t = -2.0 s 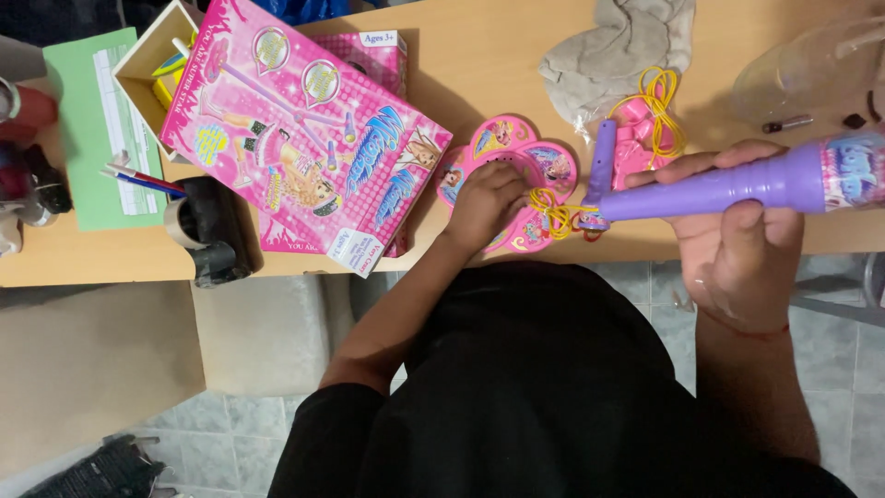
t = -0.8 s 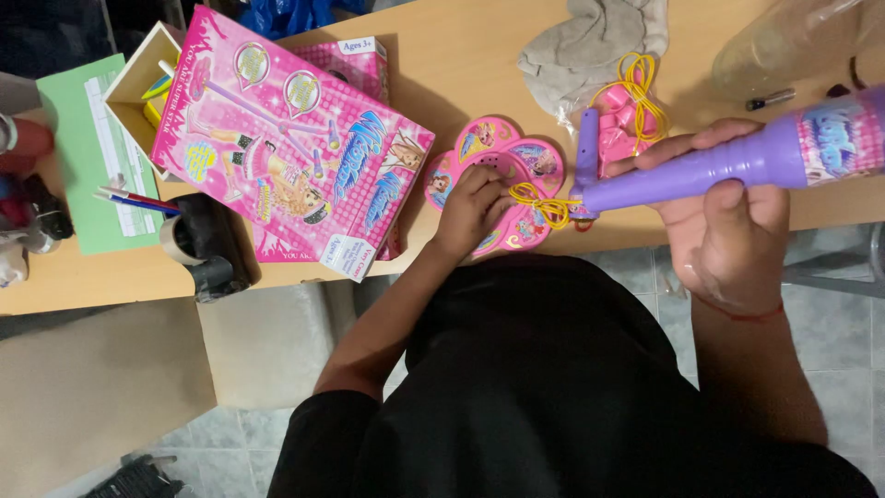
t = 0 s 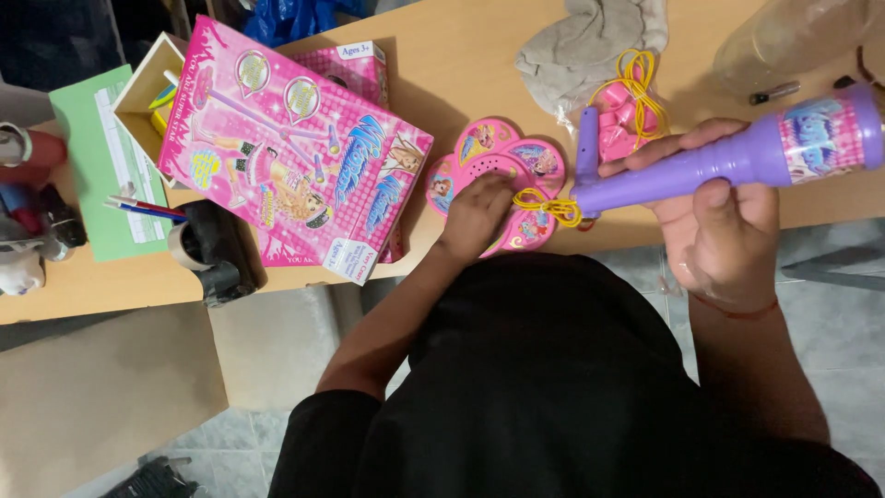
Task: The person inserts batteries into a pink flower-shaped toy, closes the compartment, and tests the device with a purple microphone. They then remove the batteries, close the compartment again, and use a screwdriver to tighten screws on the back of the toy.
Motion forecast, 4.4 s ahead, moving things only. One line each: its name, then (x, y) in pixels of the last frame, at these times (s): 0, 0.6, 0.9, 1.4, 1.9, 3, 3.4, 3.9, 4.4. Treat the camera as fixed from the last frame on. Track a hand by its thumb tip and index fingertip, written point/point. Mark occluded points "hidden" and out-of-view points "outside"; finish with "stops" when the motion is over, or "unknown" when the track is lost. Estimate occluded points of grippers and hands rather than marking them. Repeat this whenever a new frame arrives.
purple microphone with yellow cord: (747, 156) (752, 158) (748, 157) (747, 166) (750, 168) (694, 180) (687, 189) (528, 195) (525, 186)
left hand: (506, 201)/(510, 188) (523, 197)/(517, 188) (523, 198)/(519, 192) (523, 194)/(508, 192) (526, 204)/(521, 197) (511, 218)/(489, 154) (513, 216)/(488, 152) (503, 229)/(471, 158) (489, 225)/(460, 157)
right hand: (713, 188)/(688, 144) (718, 192)/(691, 149) (717, 190)/(689, 147) (724, 197)/(690, 155) (718, 201)/(687, 159) (666, 213)/(648, 171) (655, 215)/(641, 183) (529, 213)/(537, 181) (529, 199)/(539, 178)

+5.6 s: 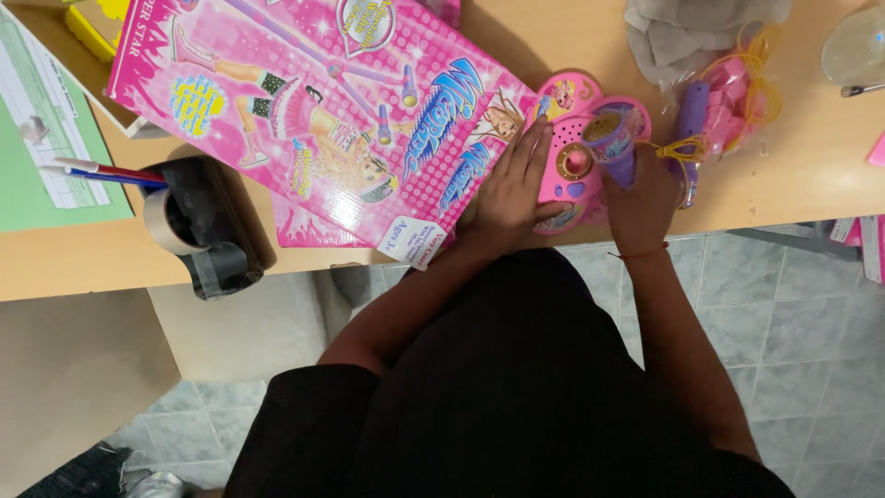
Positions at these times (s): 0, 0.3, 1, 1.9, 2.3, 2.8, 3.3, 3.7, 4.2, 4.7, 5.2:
pink flower-shaped toy: (581, 152) (582, 153) (580, 152) (582, 149) (581, 147) (586, 162) (597, 163) stops
purple microphone with yellow cord: (617, 152) (617, 166) (618, 169) (615, 169) (687, 162) (765, 128) (810, 107) (744, 48) (737, 52) (690, 80) (690, 80)
left hand: (576, 204)/(552, 128) (578, 208)/(555, 128) (582, 208)/(554, 127) (586, 205)/(556, 124) (580, 207)/(556, 125) (672, 251)/(667, 162) (755, 244)/(747, 232) (784, 271)/(793, 262) (748, 233)/(751, 218) (770, 227)/(755, 207) (604, 238)/(632, 178)
right hand: (603, 169)/(626, 153) (614, 173)/(638, 146) (614, 189)/(639, 168) (610, 182)/(631, 170) (670, 175)/(706, 165) (788, 127)/(777, 120) (878, 108)/outside (778, 79)/(808, 37) (812, 112)/(847, 62) (783, 221)/(787, 202) (837, 155)/(851, 140)

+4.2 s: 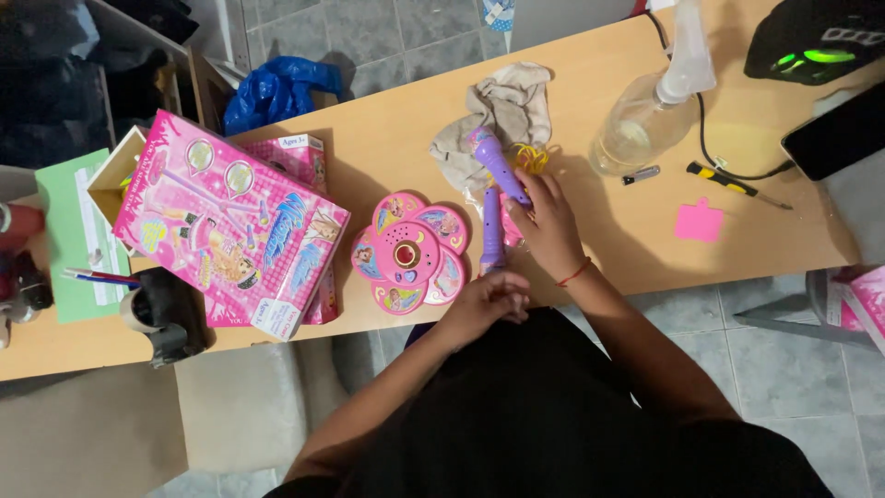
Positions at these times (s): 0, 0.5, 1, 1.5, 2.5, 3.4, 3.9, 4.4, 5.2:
pink flower-shaped toy: (409, 253) (409, 253) (408, 257) (400, 257) (344, 288) (281, 258) (253, 263) (284, 257) (255, 311)
purple microphone with yellow cord: (499, 167) (467, 186) stops
black and silver AA battery: hidden hidden hidden hidden hidden (189, 285) (187, 274) (246, 256) hidden
black and silver AA battery: hidden hidden hidden hidden hidden (279, 264) (268, 266) (257, 268) (237, 270)
black and silver AA battery: hidden hidden hidden hidden hidden (285, 260) (275, 264) (263, 268) (237, 280)
left hand: (521, 301)/(528, 288) (519, 293)/(514, 278) (436, 314)/(419, 262) (418, 319)/(388, 264) (328, 386)/(320, 306) (272, 294)/(308, 267) (236, 304)/(282, 254) (245, 304)/(287, 264) (189, 284)/(261, 267)
right hand: (506, 203)/(515, 168) (539, 288)/(533, 272) (615, 232)/(616, 220) (640, 234)/(637, 205) (402, 252)/(374, 235) (200, 286)/(186, 258) (181, 287)/(201, 284) (239, 254)/(255, 241) (247, 290)/(233, 287)

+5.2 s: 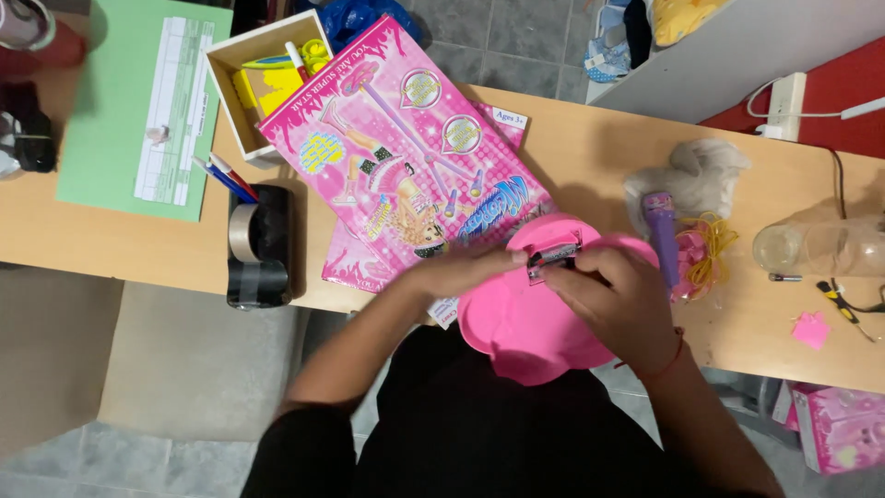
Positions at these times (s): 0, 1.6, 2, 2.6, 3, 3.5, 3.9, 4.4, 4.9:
pink flower-shaped toy: (550, 302) (522, 318) (539, 272) (594, 261) (588, 264) (596, 265) (596, 264) (596, 264) (586, 263)
black and silver AA battery: hidden hidden hidden hidden hidden (665, 309) (625, 327) (630, 306) hidden
black and silver AA battery: (556, 253) (685, 286) (691, 314) (604, 281) (598, 278) (646, 298) (615, 320) (615, 299) hidden
black and silver AA battery: (556, 264) (565, 289) (552, 232) (555, 258) (554, 272) (606, 279) (567, 289) (572, 296) (659, 292)
left hand: (531, 255)/(548, 253) (583, 259)/(590, 267) (543, 214)/(550, 232) (547, 300)/(556, 261) (562, 313)/(566, 256) (545, 304)/(555, 262) (549, 300)/(561, 264) (553, 306)/(563, 265) (544, 300)/(550, 264)
right hand: (556, 277)/(547, 270) (669, 258)/(678, 272) (682, 297)/(703, 270) (577, 255)/(577, 237) (569, 255)/(579, 257) (621, 284)/(643, 276) (565, 310)/(590, 303) (585, 291)/(599, 271) (669, 297)/(673, 280)

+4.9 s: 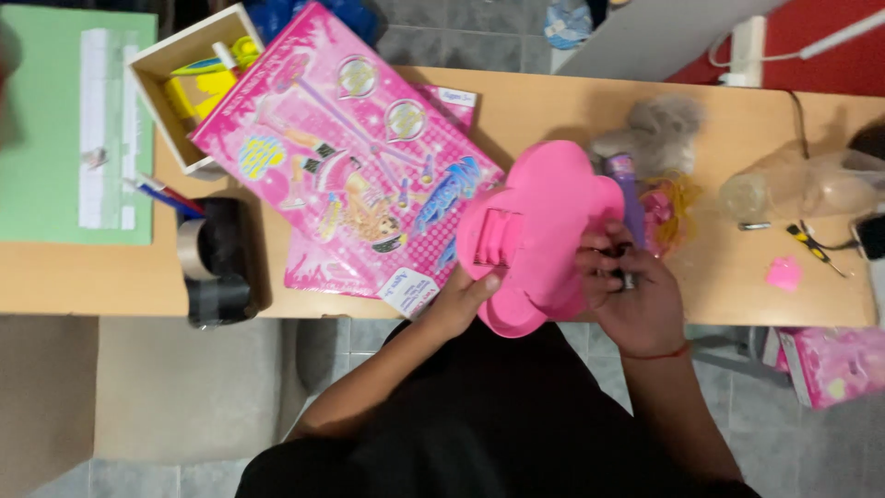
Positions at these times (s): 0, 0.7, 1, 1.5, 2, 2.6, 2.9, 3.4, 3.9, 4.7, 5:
pink flower-shaped toy: (542, 235) (567, 261) (563, 266) (549, 312) (556, 305) (535, 286) (543, 281) (530, 271) stops
pink battery cover: (783, 274) (783, 274) (783, 274) (794, 271) (788, 263) (809, 274) (619, 274) (491, 284) stops
black and silver AA battery: (622, 255) (709, 240) (736, 235) (716, 226) stops
left hand: (504, 278)/(508, 241) (569, 312)/(545, 258) (559, 314)/(535, 278) (531, 342)/(518, 314) (537, 332)/(529, 310) (515, 325)/(502, 294) (528, 325)/(493, 282) (479, 301)/(480, 280) stops
right hand: (621, 260)/(623, 243) (724, 245)/(740, 236) (732, 249)/(775, 224) (797, 282)/(829, 270) (783, 277)/(831, 256) (798, 287)/(774, 291) (639, 290)/(652, 257) (499, 303)/(505, 274) stops

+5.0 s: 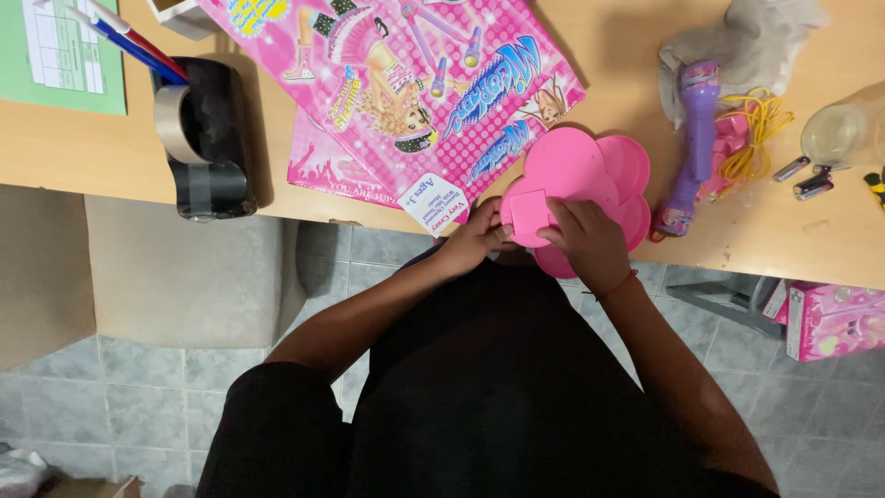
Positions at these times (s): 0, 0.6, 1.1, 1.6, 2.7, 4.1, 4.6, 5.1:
pink flower-shaped toy: (577, 199) (578, 200) (578, 198) (579, 201) (601, 221) (721, 274) (730, 266) (739, 258)
pink battery cover: (528, 212) (532, 214) (532, 213) (528, 217) (579, 270) (695, 335) (696, 332) (694, 325)
left hand: (513, 226)/(517, 204) (513, 226)/(518, 204) (507, 217)/(516, 204) (508, 220)/(508, 210) (624, 280)/(580, 255) (730, 350)/(678, 297) (718, 340)/(677, 303) (706, 327)/(674, 303)
right hand: (539, 232)/(552, 201) (539, 232)/(552, 202) (537, 231)/(551, 193) (541, 235)/(549, 202) (780, 235)/(781, 236) (736, 313)/(741, 312) (719, 299)/(728, 302) (728, 299)/(725, 299)

